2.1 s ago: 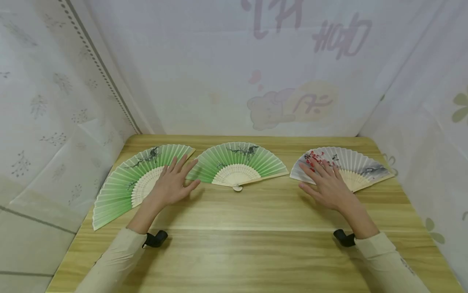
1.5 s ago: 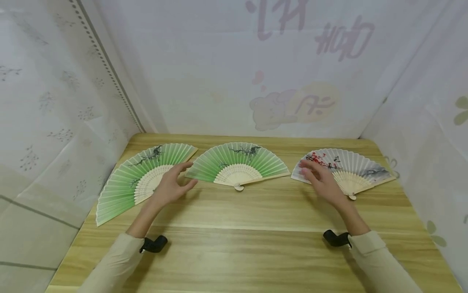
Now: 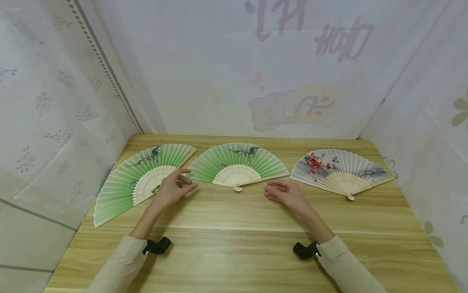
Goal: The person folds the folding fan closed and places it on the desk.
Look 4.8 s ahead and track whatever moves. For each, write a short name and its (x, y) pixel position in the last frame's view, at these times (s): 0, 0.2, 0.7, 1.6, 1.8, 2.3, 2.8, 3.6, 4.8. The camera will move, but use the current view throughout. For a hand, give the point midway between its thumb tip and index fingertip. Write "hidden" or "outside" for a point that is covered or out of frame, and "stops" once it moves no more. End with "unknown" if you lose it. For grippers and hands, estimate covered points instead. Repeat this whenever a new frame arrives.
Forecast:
right hand: (263, 188) (262, 188) (258, 187) (249, 189) (249, 189) (249, 189) (249, 189) (248, 185) (249, 180)

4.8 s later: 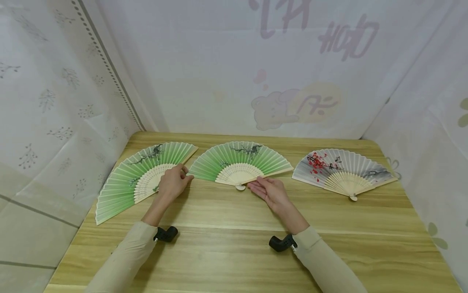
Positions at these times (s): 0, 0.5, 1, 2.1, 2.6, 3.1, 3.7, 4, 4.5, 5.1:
green folding fan with bamboo ribs: (241, 163) (242, 161) (246, 158) (251, 157) (254, 155) (255, 152) (257, 147) (258, 148) (258, 150) (259, 152)
left hand: (183, 175) (184, 178) (186, 176) (190, 174) (192, 171) (192, 167) (196, 158) (197, 155) (200, 152) (205, 147)
right hand: (251, 179) (253, 178) (257, 178) (263, 180) (266, 179) (268, 177) stops

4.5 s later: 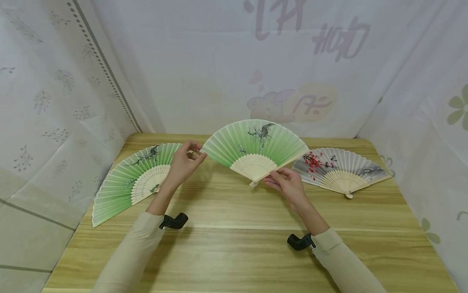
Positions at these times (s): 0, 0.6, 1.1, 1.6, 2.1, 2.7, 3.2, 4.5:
green folding fan with bamboo ribs: (254, 150) (256, 151) (255, 153) (255, 154) (252, 157) (251, 158) (249, 159) (251, 165)
left hand: (197, 152) (202, 148) (205, 145) (207, 144) (207, 144) (209, 144) (209, 144) (218, 143)
right hand: (265, 173) (264, 174) (263, 176) (262, 177) (258, 179) (256, 179) (254, 180) (252, 185)

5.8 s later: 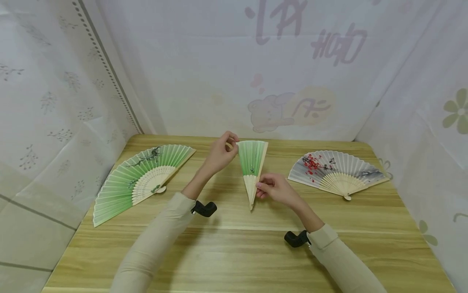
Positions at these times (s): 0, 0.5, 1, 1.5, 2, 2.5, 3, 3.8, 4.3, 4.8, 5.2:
left hand: (231, 144) (235, 144) (236, 146) (237, 144) (239, 143) (239, 143) (237, 144) (240, 148) (239, 147) (240, 148) (244, 170)
right hand: (250, 188) (249, 189) (249, 190) (248, 189) (248, 187) (247, 185) (245, 187) (245, 188) (246, 183) (245, 181) (249, 179)

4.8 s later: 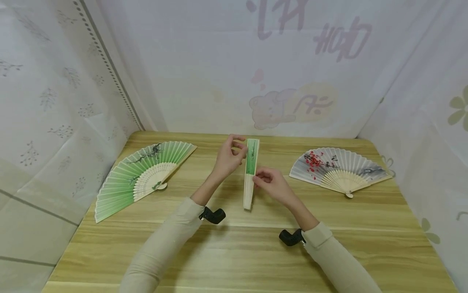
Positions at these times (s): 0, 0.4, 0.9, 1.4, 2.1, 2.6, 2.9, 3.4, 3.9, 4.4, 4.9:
green folding fan with bamboo ribs: (250, 173) (255, 172) (257, 175) (258, 177) (256, 180) (257, 182) stops
left hand: (241, 145) (246, 167) (248, 178) (248, 178) (247, 182) (248, 184) (248, 185) (246, 187) (238, 186) (225, 183) (210, 181)
right hand: (247, 178) (251, 176) (255, 178) (255, 181) (254, 183) (254, 186) (254, 187) (255, 188) (257, 185) (250, 181) (239, 175)

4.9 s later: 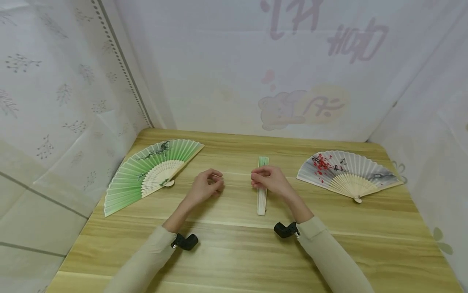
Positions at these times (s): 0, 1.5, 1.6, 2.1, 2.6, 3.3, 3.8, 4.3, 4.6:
left hand: (217, 180) (171, 183) (168, 184) (149, 188) (119, 199) (105, 207) (100, 212) stops
right hand: (246, 176) (217, 175) (215, 175) (202, 173) (189, 173) (178, 172) (176, 170) stops

